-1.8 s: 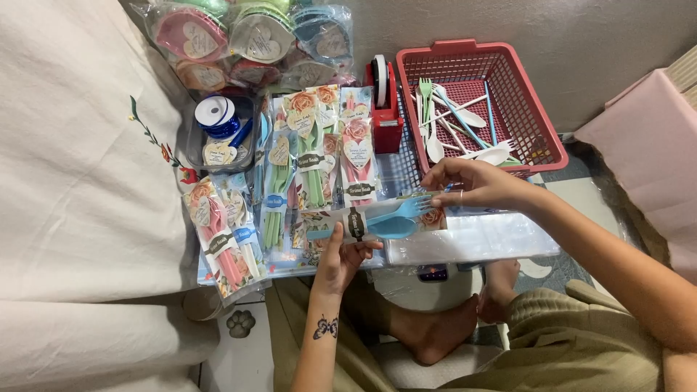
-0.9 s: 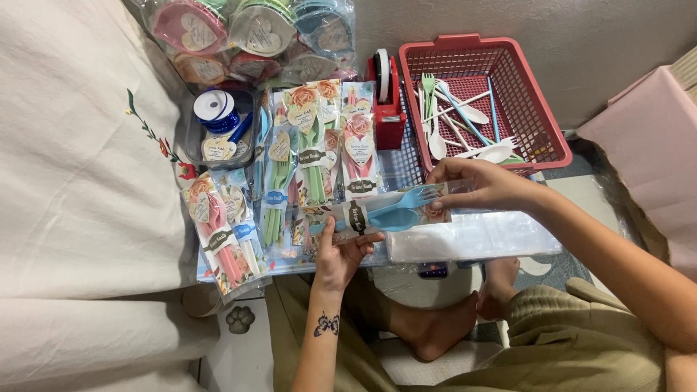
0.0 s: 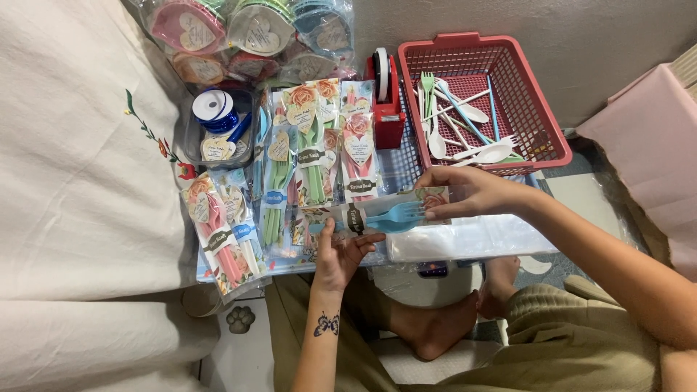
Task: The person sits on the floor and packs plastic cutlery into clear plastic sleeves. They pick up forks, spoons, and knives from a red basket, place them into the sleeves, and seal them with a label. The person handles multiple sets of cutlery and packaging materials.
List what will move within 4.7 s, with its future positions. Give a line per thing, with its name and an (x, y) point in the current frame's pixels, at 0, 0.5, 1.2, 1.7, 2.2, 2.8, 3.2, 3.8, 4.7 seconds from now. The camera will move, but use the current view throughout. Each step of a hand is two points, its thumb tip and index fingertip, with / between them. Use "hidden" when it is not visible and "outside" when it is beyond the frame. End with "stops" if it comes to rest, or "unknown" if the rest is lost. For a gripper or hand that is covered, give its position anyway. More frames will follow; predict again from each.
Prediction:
blue chopstick: (463, 115) (463, 115) (463, 115) (458, 109) (501, 66) (480, 99) (528, 39) (503, 86) (552, 171)
blue chopstick: (492, 108) (492, 108) (492, 108) (492, 108) (492, 108) (496, 90) (525, 48) (507, 86) (563, 174)
left hand: (331, 219)/(341, 251) (328, 213)/(339, 250) (325, 218)/(368, 231) (324, 220)/(374, 231) (325, 220)/(375, 234) (324, 221)/(374, 235) (326, 220)/(373, 232) (328, 218)/(369, 233) (325, 218)/(361, 227)
right hand: (424, 222)/(415, 199) (416, 215)/(409, 198) (503, 99)/(497, 94) (471, 142)/(473, 122) (501, 102)/(512, 88) (483, 128)/(507, 120) (500, 80)/(501, 88) (525, 130)/(529, 150) (598, 178)/(590, 200)

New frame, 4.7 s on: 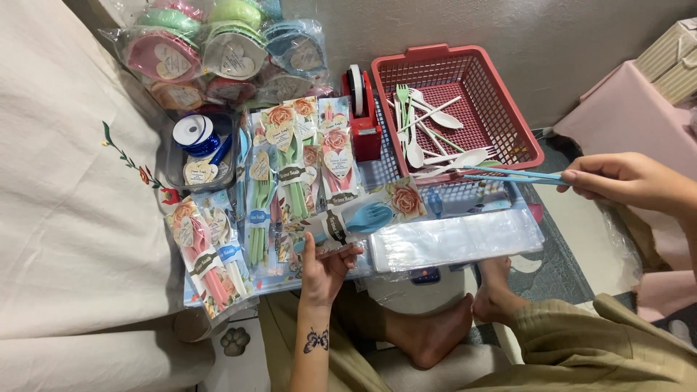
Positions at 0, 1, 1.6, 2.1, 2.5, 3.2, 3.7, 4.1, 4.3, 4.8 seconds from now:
floral packet with blue fork and spoon: (354, 220) (341, 218) (345, 218) (357, 225) (365, 234) (365, 236) (363, 229) (363, 230) (364, 232) (372, 237)
blue chopstick: (521, 173) (477, 163) (470, 188) (443, 196) (409, 210) (391, 220) (401, 211) (389, 214) (391, 215) (368, 226)
blue chopstick: (516, 179) (475, 171) (467, 194) (439, 200) (404, 213) (387, 222) (394, 213) (384, 216) (384, 217) (365, 230)
left hand: (307, 234)/(344, 240) (297, 235)/(314, 255) (299, 233)/(324, 252) (309, 233)/(349, 238) (322, 234)/(357, 259) (334, 236)/(344, 260) (326, 238)/(353, 241) (326, 240)/(352, 238) (327, 240)/(354, 239) (337, 242)/(365, 249)
right hand: (565, 177)/(561, 198) (526, 172)/(529, 193) (515, 189)/(525, 211) (492, 193)/(504, 211) (464, 206)/(462, 208) (444, 211)/(444, 217) (460, 201)/(451, 192) (447, 208)/(441, 205) (448, 208)/(439, 205) (431, 221)/(429, 192)

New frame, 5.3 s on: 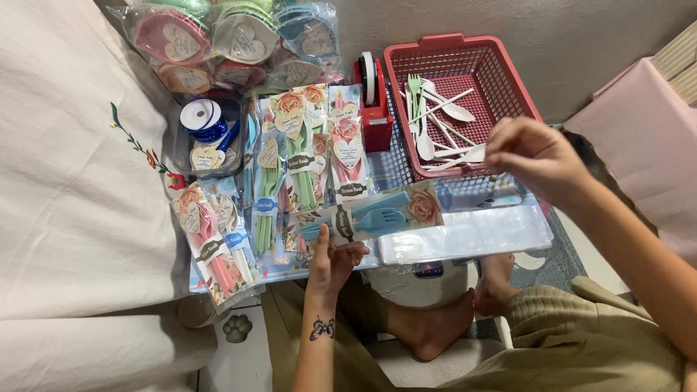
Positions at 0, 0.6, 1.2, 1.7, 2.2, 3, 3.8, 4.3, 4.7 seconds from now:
floral packet with blue fork and spoon: (366, 218) (361, 213) (411, 282) (317, 333) (280, 336) (277, 336) (357, 267) (370, 251) (363, 258)
blue chopstick: (357, 209) (350, 207) (396, 280) (303, 335) (267, 335) (264, 335) hidden hidden hidden
blue chopstick: (358, 213) (351, 211) (401, 281) (307, 335) (271, 333) (268, 334) hidden hidden hidden
heart-shaped paper tag: (207, 158) (207, 158) (207, 158) (207, 158) (207, 158) (203, 160) (410, 199) (400, 231) (386, 233)
left hand: (325, 226)/(352, 251) (315, 233)/(348, 233) (311, 323)/(365, 290) (310, 324)/(317, 297) (274, 333)/(281, 310) (268, 334)/(279, 304) (365, 278)/(365, 248) (368, 264)/(373, 238) (369, 259)/(369, 232)
right hand: (494, 164)/(494, 156) (443, 195)/(437, 191) (447, 194)/(445, 203) (284, 191)/(280, 193) (222, 150)/(224, 153) (190, 149)/(188, 153) (423, 200)/(428, 198) (418, 226)/(421, 226) (407, 211)/(405, 227)

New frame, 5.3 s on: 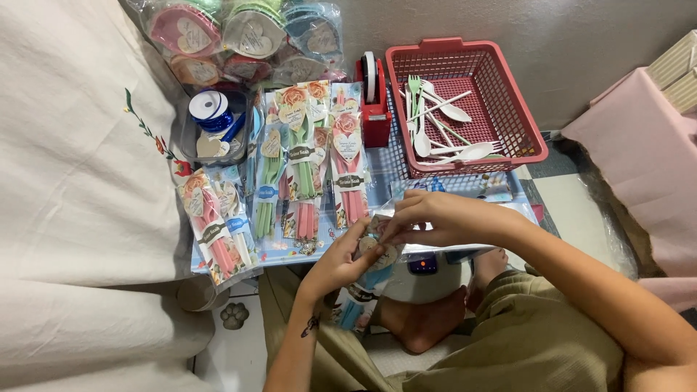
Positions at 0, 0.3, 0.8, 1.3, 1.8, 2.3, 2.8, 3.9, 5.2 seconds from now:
floral packet with blue fork and spoon: (367, 272) (368, 256) (393, 217) (381, 260) (378, 259) (376, 258) (370, 257) (366, 257) (372, 259)
piece of clear tape: hidden hidden hidden hidden hidden hidden hidden (372, 106) (388, 152)
left hand: (383, 250)/(386, 227) (370, 237)/(376, 216) (396, 189)/(401, 185) (383, 310)/(386, 310) (383, 315)/(377, 319) (380, 314)/(393, 307) (368, 307)/(384, 304) stops
right hand: (393, 243)/(387, 242) (415, 219)/(404, 183) (423, 193)/(433, 190) (425, 300)/(423, 297) (419, 305)/(421, 301) (403, 276)/(391, 256) (376, 132)/(371, 95) (376, 112)/(377, 111) (397, 159)/(384, 154)

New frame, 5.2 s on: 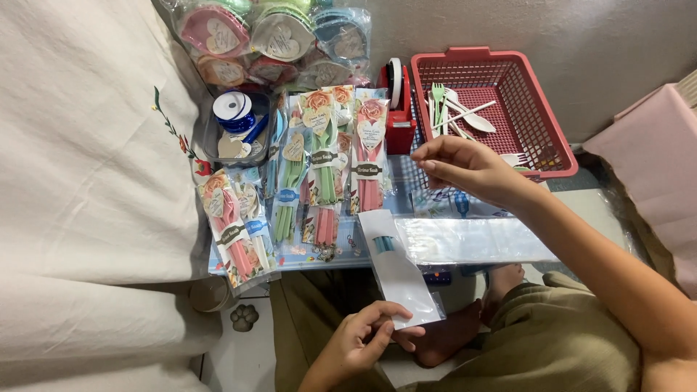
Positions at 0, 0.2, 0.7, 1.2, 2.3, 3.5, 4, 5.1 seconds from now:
floral packet with blue fork and spoon: (399, 269) (398, 269) (390, 262) (387, 257) (382, 256) (386, 256) (390, 267) (238, 227)
piece of clear tape: (419, 160) (423, 159) (410, 169) (395, 233) (380, 277) (382, 264) hidden hidden
left hand: (395, 324)/(408, 319) (394, 323)/(407, 318) (364, 308)/(389, 299) (374, 307)/(385, 289) (367, 298)/(378, 291) (374, 298)/(384, 292) (375, 312)/(388, 302) (281, 282)/(235, 241)
right hand: (429, 168)/(414, 162) (433, 172)/(418, 154) (440, 194)/(411, 164) (418, 249)/(390, 219) (399, 276)/(383, 275) (393, 272)/(381, 260) (411, 230)/(367, 225) (282, 260)/(271, 242)

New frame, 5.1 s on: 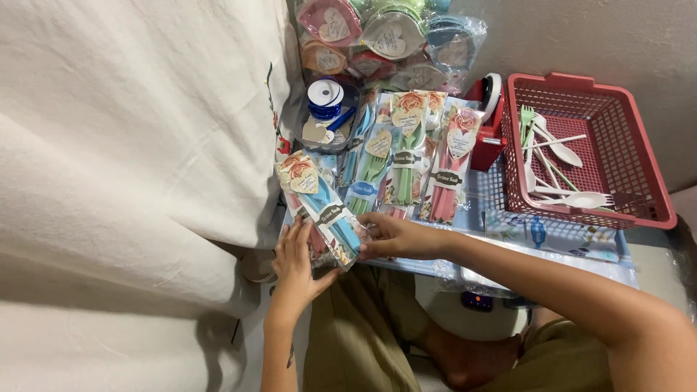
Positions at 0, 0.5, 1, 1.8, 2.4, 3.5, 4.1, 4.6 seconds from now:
floral packet with blue fork and spoon: (321, 208) (330, 207) (330, 206) (331, 215) stops
heart-shaped paper tag: (304, 180) (313, 176) (315, 178) (318, 183) stops
empty clear plastic sleeve: (544, 261) (544, 261) (544, 261) (544, 261) (544, 261) (560, 273) (570, 275) (543, 241)
left hand: (344, 270)/(309, 221) (347, 273)/(323, 214) (355, 270)/(321, 212) (351, 285)/(319, 221) (409, 342)/(399, 259) (493, 321)/(504, 270) (498, 319)/(508, 270) (497, 313)/(496, 273)
right hand: (359, 249)/(347, 229) (371, 262)/(355, 206) (432, 262)/(412, 205) (516, 257)/(499, 236) (510, 275)/(505, 260) (525, 262)/(510, 254) (523, 269)/(530, 264) (596, 218)/(588, 205)

